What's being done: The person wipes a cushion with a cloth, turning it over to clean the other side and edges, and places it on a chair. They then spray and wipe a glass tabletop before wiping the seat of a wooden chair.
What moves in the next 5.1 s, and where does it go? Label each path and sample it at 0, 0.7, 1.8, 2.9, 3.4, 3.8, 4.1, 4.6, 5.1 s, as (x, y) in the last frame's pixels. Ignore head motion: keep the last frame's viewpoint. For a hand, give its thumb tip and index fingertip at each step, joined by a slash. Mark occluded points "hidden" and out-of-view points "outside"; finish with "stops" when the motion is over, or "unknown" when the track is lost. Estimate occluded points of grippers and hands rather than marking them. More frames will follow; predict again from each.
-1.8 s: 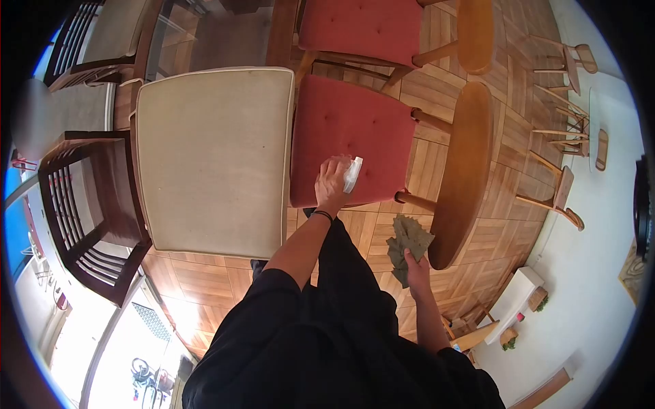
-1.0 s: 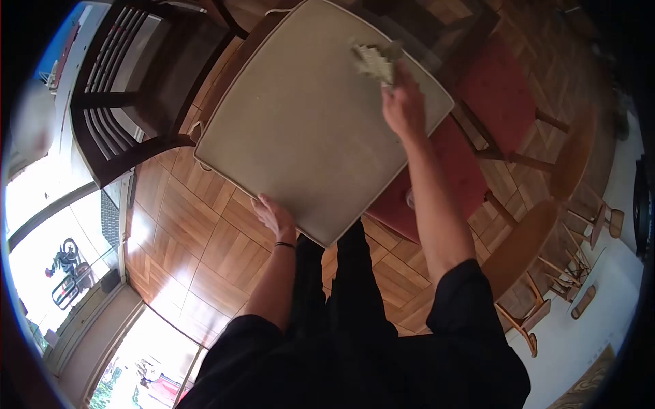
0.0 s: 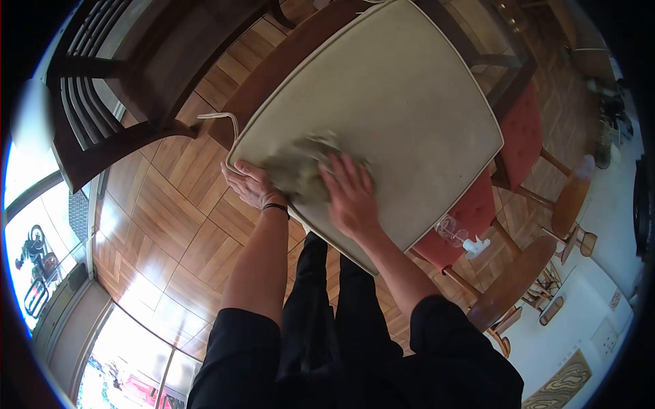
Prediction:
beige seat cushion: (370, 131) (380, 126) (377, 131) (385, 137) (381, 132) (380, 130) (374, 129) (376, 129) (369, 135)
olive green cloth: (309, 169) (317, 115) (486, 109) (429, 160) (470, 128) (491, 116) (479, 95) (486, 102) (427, 114)
left hand: (234, 161)/(221, 164) (238, 161)/(224, 174) (239, 156)/(224, 175) (250, 155)/(231, 173) (245, 157)/(235, 165) (245, 156)/(236, 161) (235, 160)/(227, 167) (238, 158)/(229, 167) (238, 156)/(227, 174)
right hand: (335, 192)/(326, 166) (328, 149)/(324, 118) (466, 118)/(489, 114) (421, 187)/(436, 172) (463, 146)/(478, 138) (484, 130)/(495, 127) (470, 110)/(478, 107) (481, 115)/(489, 110) (399, 136)/(419, 114)

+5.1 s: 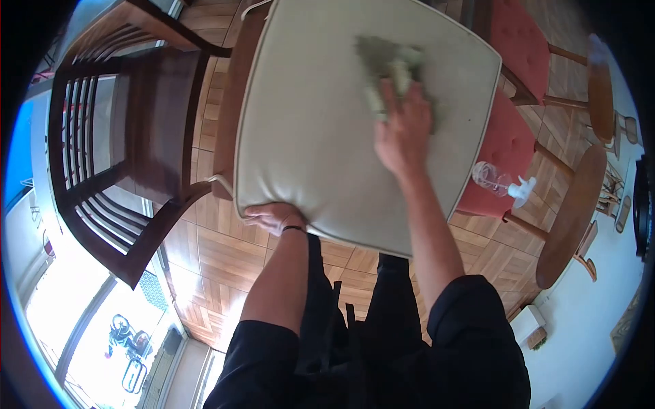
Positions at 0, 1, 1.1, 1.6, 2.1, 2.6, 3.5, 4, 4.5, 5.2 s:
beige seat cushion: (358, 123) (362, 106) stops
olive green cloth: (394, 77) (303, 213) (349, 198) (321, 214) (362, 188) (332, 181) (270, 150) (362, 35) (417, 63) (286, 11)
left hand: (244, 208)/(248, 221) (231, 148)/(215, 142) (232, 147)/(215, 143) (232, 143)/(220, 146) (234, 148)/(216, 143) (236, 151)/(215, 144) (231, 148)/(217, 147) (231, 146)/(214, 142) (230, 148)/(212, 141) (232, 147)/(212, 137)
right hand: (379, 115)/(386, 82) (309, 241)/(304, 225) (345, 228)/(353, 206) (321, 242)/(326, 224) (342, 221)/(359, 200) (322, 216)/(334, 191) (282, 188)/(277, 163) (339, 65)/(360, 41) (396, 85)/(425, 70) (277, 50)/(290, 23)

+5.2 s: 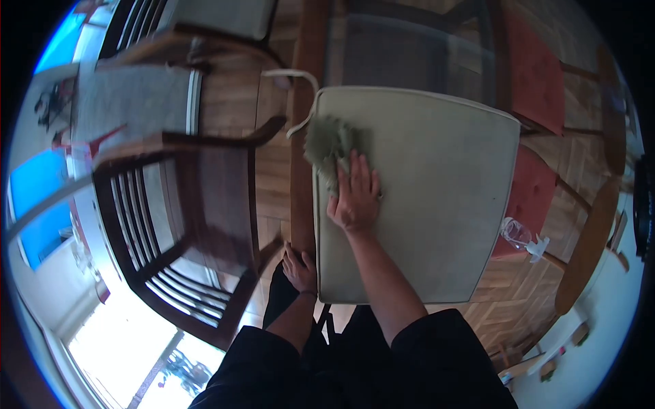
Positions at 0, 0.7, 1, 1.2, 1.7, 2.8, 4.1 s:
beige seat cushion: (411, 194) (411, 194) (411, 194) (411, 194) (416, 198) (410, 267) (417, 268)
olive green cloth: (333, 146) (333, 149) (347, 164) (378, 223) (336, 330) outside outside
left hand: (306, 251)/(285, 242) (320, 178)/(299, 148) (311, 179)/(294, 148) (301, 163)/(280, 132) (327, 126)/(325, 89) (195, 295)/(173, 289) (185, 294)/(175, 270)
right hand: (335, 190)/(340, 162) (334, 196)/(341, 167) (335, 190)/(350, 176) (370, 249)/(369, 249) (340, 332)/(345, 320) outside outside

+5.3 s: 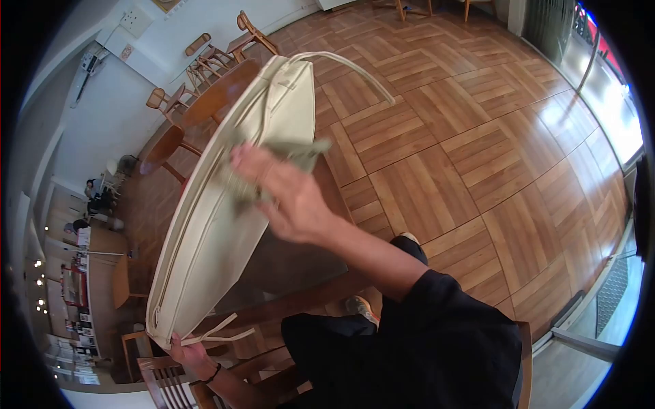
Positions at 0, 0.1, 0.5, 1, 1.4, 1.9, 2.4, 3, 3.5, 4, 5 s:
beige seat cushion: (225, 210) (220, 205) (223, 200) (226, 202) (225, 197) (222, 205) (217, 203) (183, 249) (167, 293) (180, 284) (159, 288)
olive green cloth: (268, 169) (252, 178) (304, 98) (301, 77) (253, 148) (280, 82) (175, 264) (173, 300) (163, 286) (218, 237) (165, 310)
left hand: (166, 334)/(156, 319) (163, 334)/(155, 316) (165, 338)/(153, 320) (168, 337)/(157, 318) (166, 334)/(157, 315) (167, 327)/(154, 311) (175, 321)/(152, 310) (178, 321)/(156, 315) (182, 318)/(157, 315) (191, 328)/(159, 313) (185, 313)/(161, 313)
right hand: (261, 202)/(237, 161) (269, 186)/(253, 146) (309, 74)/(294, 55) (322, 52)/(319, 31) (219, 200)/(197, 168) (272, 95)/(260, 73) (187, 288)/(163, 277) (186, 321)/(158, 315) (177, 290)/(149, 282) (205, 215)/(179, 195) (175, 312)/(151, 303)

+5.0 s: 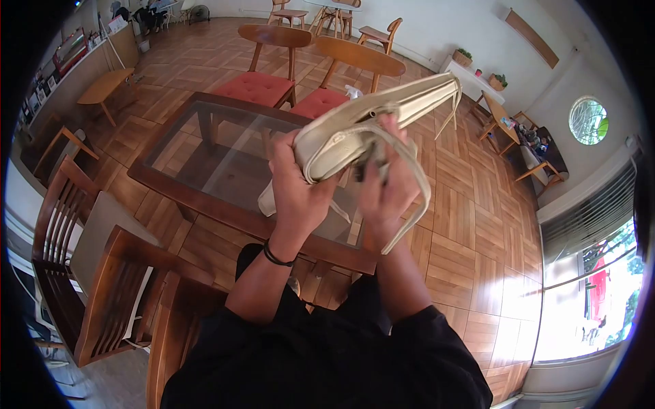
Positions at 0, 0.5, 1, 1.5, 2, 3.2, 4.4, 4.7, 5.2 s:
beige seat cushion: (363, 123) (369, 121) (365, 127) (362, 145) (371, 175) (387, 157) (391, 147) (373, 136) (399, 132)
olive green cloth: (377, 143) (354, 151) (377, 153) (432, 120) hidden (445, 212) (523, 165) (464, 133) (358, 126)
left hand: (341, 160)/(306, 133) (347, 163)/(310, 134) (352, 161)/(312, 133) (312, 218)/(268, 186) (286, 211)/(260, 188) (257, 165)/(228, 115) (283, 139)/(247, 99) (317, 145)/(276, 101) (322, 143)/(287, 107)
right hand: (379, 153)/(378, 126) (367, 170)/(353, 142) (389, 143)/(392, 112) (431, 126)/(439, 107) (465, 147)/(460, 140) (469, 214)/(463, 202) (515, 165)/(523, 148) (426, 126)/(440, 93) (309, 152)/(303, 88)

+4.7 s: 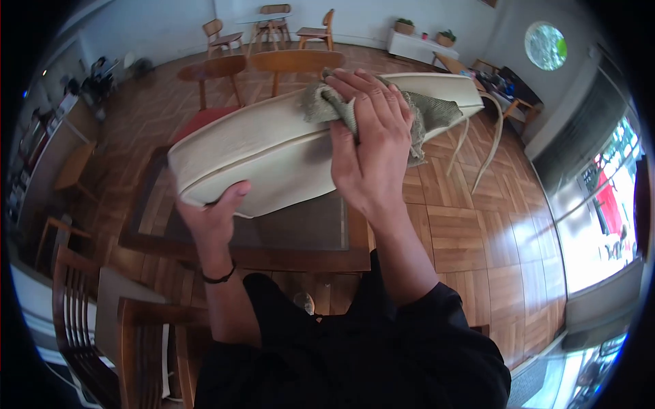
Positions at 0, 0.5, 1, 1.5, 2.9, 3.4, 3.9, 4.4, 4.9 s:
beige seat cushion: (297, 148) (309, 140) (327, 140) (330, 134) (321, 128) (324, 117) (312, 175) (335, 182) (284, 176)
olive green cloth: (379, 112) (250, 159) (457, 96) (438, 89) (442, 82) (460, 117) (423, 188) (506, 134) (389, 120)
left hand: (245, 179)/(198, 151) (243, 178)/(204, 156) (236, 175)/(193, 149) (253, 178)/(200, 154) (274, 203)/(255, 192) (229, 209)/(198, 194) (162, 236)/(128, 201) (175, 209)/(160, 186) (201, 213)/(172, 189)
right hand: (334, 122)/(335, 82) (223, 197)/(189, 147) (448, 103)/(449, 75) (423, 98)/(427, 69) (447, 77)/(446, 69) (483, 60)/(466, 45) (454, 160)/(444, 153) (507, 145)/(502, 131) (362, 140)/(356, 105)

